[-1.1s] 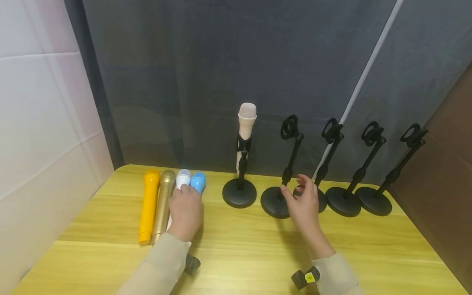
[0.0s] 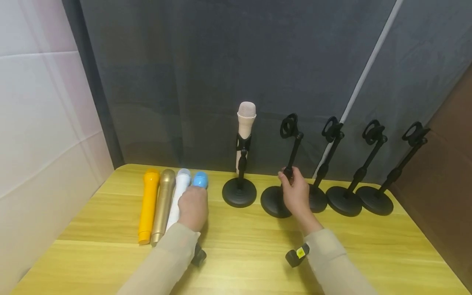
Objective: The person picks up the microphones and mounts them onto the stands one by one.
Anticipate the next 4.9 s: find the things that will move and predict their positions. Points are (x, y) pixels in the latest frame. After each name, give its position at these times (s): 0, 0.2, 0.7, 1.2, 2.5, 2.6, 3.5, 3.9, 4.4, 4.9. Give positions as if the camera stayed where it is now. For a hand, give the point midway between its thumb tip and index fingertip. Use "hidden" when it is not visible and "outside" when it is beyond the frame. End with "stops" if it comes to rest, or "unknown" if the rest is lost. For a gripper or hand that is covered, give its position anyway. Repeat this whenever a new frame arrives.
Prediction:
blue microphone: (200, 183) (205, 180) (213, 178) (220, 185) (234, 176) (234, 175) (235, 165) (236, 161) (233, 157) (233, 154)
black microphone stand: (288, 171) (288, 172) (290, 175) (290, 181) (283, 197) (281, 198) (278, 200) (277, 198) (262, 207) (261, 203)
left hand: (189, 198) (195, 196) (203, 188) (209, 188) (227, 165) (225, 162) (229, 159) (231, 156) (224, 151) (227, 150)
right hand: (271, 171) (271, 172) (271, 178) (271, 183) (263, 204) (262, 206) (269, 178) (269, 187) (252, 202) (237, 208)

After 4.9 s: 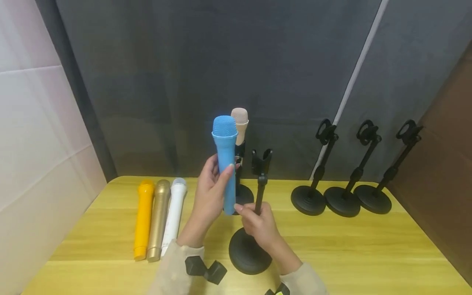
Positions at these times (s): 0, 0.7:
blue microphone: (226, 161) (247, 135)
left hand: (220, 158) (241, 135)

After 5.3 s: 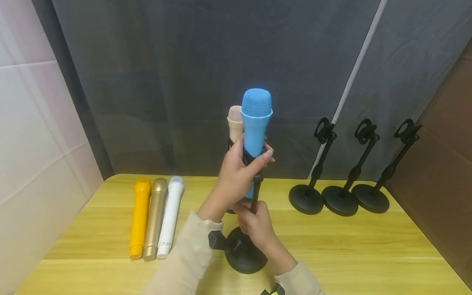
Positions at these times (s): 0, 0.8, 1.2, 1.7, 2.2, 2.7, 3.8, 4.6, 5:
left hand: (257, 147) (260, 146) (260, 146) (240, 153) (231, 185) (249, 214) (249, 219) (249, 220) (248, 216)
right hand: (231, 215) (231, 214) (228, 216) (233, 219) (240, 232) (232, 241) (233, 246) stops

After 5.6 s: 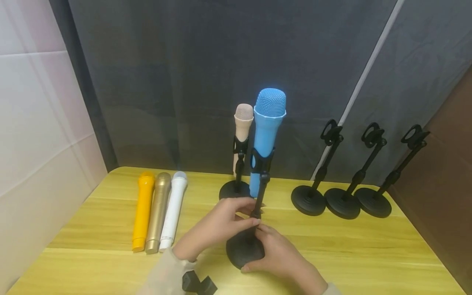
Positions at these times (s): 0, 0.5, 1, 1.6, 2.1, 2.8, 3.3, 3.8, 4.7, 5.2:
blue microphone: (265, 138) (265, 139) (265, 139) (264, 139) (260, 154) (264, 172) (257, 171) stops
black microphone stand: (256, 214) (256, 214) (256, 213) (256, 217) (255, 221) (254, 224) (253, 225) (253, 228) (254, 218) (254, 217)

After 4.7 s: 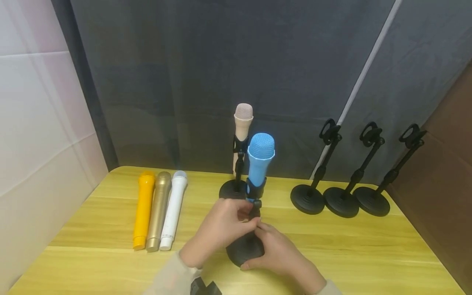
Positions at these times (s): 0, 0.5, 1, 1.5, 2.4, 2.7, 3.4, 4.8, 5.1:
blue microphone: (257, 170) (257, 171) (258, 171) (258, 171) (258, 171) (258, 172) (270, 164) (282, 142) (281, 139)
black microphone stand: (254, 216) (254, 216) (254, 216) (254, 216) (253, 222) (252, 222) (264, 210) (276, 180) (276, 176)
left hand: (247, 216) (248, 218) (249, 216) (248, 220) (234, 246) (236, 248) (246, 236) (258, 205) (260, 203)
right hand: (234, 241) (234, 242) (234, 242) (234, 242) (239, 246) (240, 248) (249, 239) (261, 205) (262, 203)

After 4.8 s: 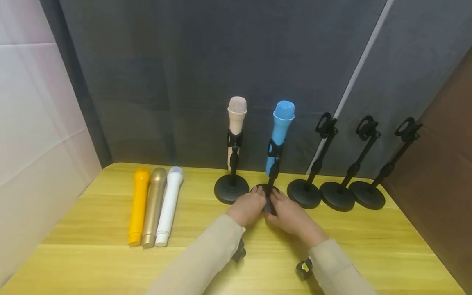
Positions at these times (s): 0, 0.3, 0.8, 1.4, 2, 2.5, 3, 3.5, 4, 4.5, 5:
white microphone: (168, 206) (168, 206) (168, 206) (168, 206) (168, 206) (171, 196) (173, 187) (174, 187) (178, 190) (180, 197) (183, 202)
black microphone stand: (316, 166) (316, 166) (316, 166) (316, 166) (316, 166) (316, 166) (318, 164) (318, 165) (320, 173) (317, 183) (310, 193)
left hand: (255, 200) (256, 198) (256, 199) (230, 208) (168, 200) (162, 193) (169, 196) (168, 199) (170, 203) (169, 208) (170, 211)
right hand: (258, 201) (258, 198) (261, 197) (283, 194) (311, 174) (310, 164) (302, 160) (302, 164) (303, 172) (301, 181) (293, 192)

